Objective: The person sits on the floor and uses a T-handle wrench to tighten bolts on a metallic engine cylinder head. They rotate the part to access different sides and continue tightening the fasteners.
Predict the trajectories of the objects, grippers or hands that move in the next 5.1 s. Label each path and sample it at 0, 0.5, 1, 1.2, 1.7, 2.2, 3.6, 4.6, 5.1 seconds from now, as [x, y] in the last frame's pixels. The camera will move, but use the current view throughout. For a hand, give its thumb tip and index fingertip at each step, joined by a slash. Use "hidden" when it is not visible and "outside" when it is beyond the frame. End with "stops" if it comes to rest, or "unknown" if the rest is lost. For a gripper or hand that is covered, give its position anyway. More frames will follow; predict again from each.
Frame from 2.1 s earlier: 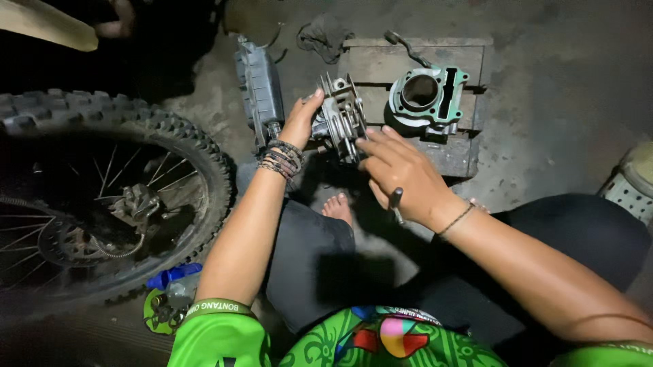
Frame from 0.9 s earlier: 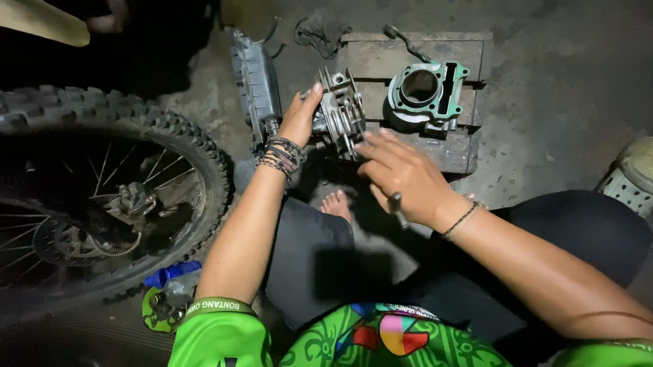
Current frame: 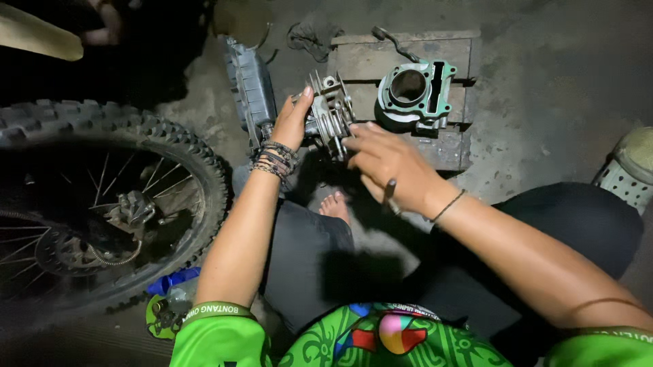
metal T-handle wrench: [371, 175] [371, 177] [368, 184] [365, 186] [366, 183] [362, 186] [365, 188] stops
right hand: [361, 172]/[355, 167] [357, 175]/[354, 166] [354, 183]/[351, 176] [351, 184]/[350, 176] [354, 179]/[351, 174] [352, 186]/[350, 179] stops

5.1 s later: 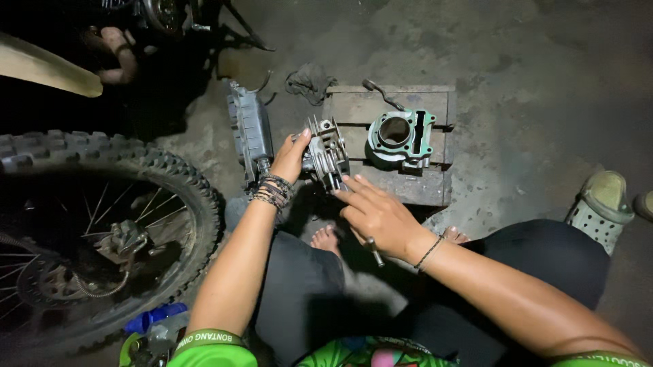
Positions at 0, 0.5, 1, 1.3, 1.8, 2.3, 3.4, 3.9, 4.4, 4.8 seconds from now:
finned metal cylinder head: [323, 154] [323, 152] [322, 153] [323, 154] [323, 154] [323, 155] [325, 154] [325, 155] [331, 151] [339, 145]
metal T-handle wrench: [357, 222] [358, 221] [358, 220] [359, 220] [360, 220] [361, 220] [363, 219] [369, 215] [373, 217] [379, 213]
left hand: [308, 133]/[297, 139] [309, 131]/[294, 138] [310, 130]/[292, 139] [307, 131]/[295, 138] [309, 132]/[296, 138] [310, 130]/[293, 138] [307, 132]/[295, 139] [304, 135]/[301, 143] [320, 130]/[299, 138] [331, 132]/[317, 137]
right hand: [346, 218]/[344, 214] [346, 217]/[344, 213] [347, 217]/[344, 214] [349, 214]/[346, 210] [347, 216]/[345, 212] [348, 215]/[346, 212] [353, 219]/[350, 213] [358, 214]/[353, 212] [362, 215]/[360, 214] [367, 210]/[367, 207]

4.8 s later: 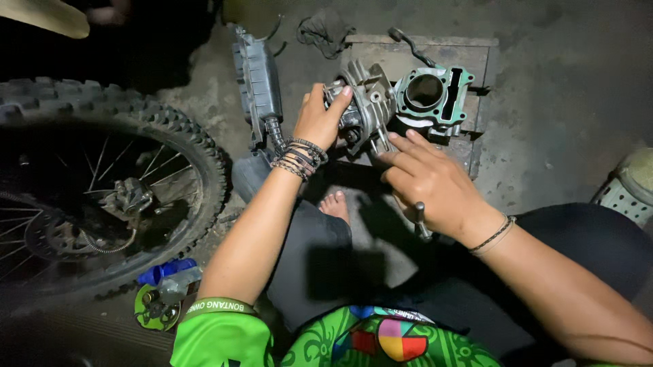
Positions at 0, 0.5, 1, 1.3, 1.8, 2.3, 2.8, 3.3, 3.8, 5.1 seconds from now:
finned metal cylinder head: [359, 106] [357, 107] [356, 108] [349, 111] [346, 112] [348, 108] [360, 120] [357, 115] [359, 116] [364, 107]
metal T-handle wrench: [402, 187] [399, 188] [400, 188] [395, 192] [392, 191] [395, 199] [403, 209] [393, 198] [381, 199] [381, 185]
left hand: [351, 91]/[334, 95] [347, 92]/[329, 94] [342, 91]/[328, 96] [336, 90]/[325, 99] [334, 87]/[323, 100] [333, 81]/[324, 97] [355, 87]/[348, 110] [361, 84]/[352, 107] [355, 88]/[355, 105] [356, 82]/[344, 92]
right hand: [388, 183]/[389, 179] [384, 182]/[389, 180] [386, 184]/[391, 184] [382, 196]/[380, 194] [381, 194]/[370, 192] [379, 205]/[369, 199] [386, 211]/[375, 201] [378, 194]/[368, 187] [364, 188]/[361, 183] [364, 176]/[358, 159]

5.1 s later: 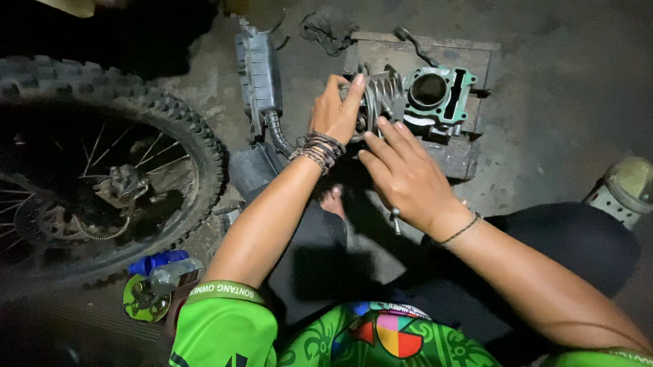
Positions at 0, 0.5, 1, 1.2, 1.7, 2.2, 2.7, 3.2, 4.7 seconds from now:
metal T-handle wrench: [384, 178] [383, 178] [383, 180] [388, 177] [388, 179] [387, 178] [392, 176] [399, 179] [390, 179]
right hand: [368, 169]/[362, 153] [363, 168]/[365, 158] [365, 169]/[366, 161] [369, 164]/[366, 158] [374, 171]/[366, 161] [371, 164]/[371, 161] [377, 160]/[371, 156] [380, 167]/[381, 168] [377, 164]/[378, 165]

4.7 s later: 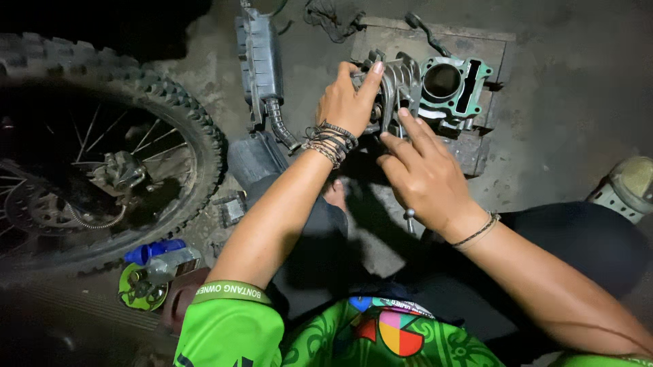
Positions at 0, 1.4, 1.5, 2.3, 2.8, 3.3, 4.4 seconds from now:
right hand: [388, 159]/[387, 161] [387, 163]/[385, 165] [389, 157]/[389, 159] [389, 157]/[385, 153] [397, 155]/[388, 154] [386, 170]/[385, 166] [378, 176]/[378, 170]

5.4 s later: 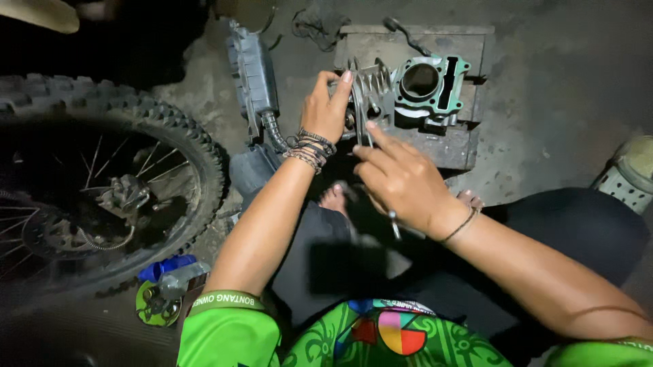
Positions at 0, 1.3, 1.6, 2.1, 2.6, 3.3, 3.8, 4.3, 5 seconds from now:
right hand: [358, 177]/[361, 173] [363, 165]/[362, 163] [358, 170]/[360, 163] [360, 168]/[363, 165] [355, 171]/[360, 170] [356, 160]/[363, 160] [356, 166]/[363, 165] [354, 172]/[361, 171] [359, 163]/[363, 162]

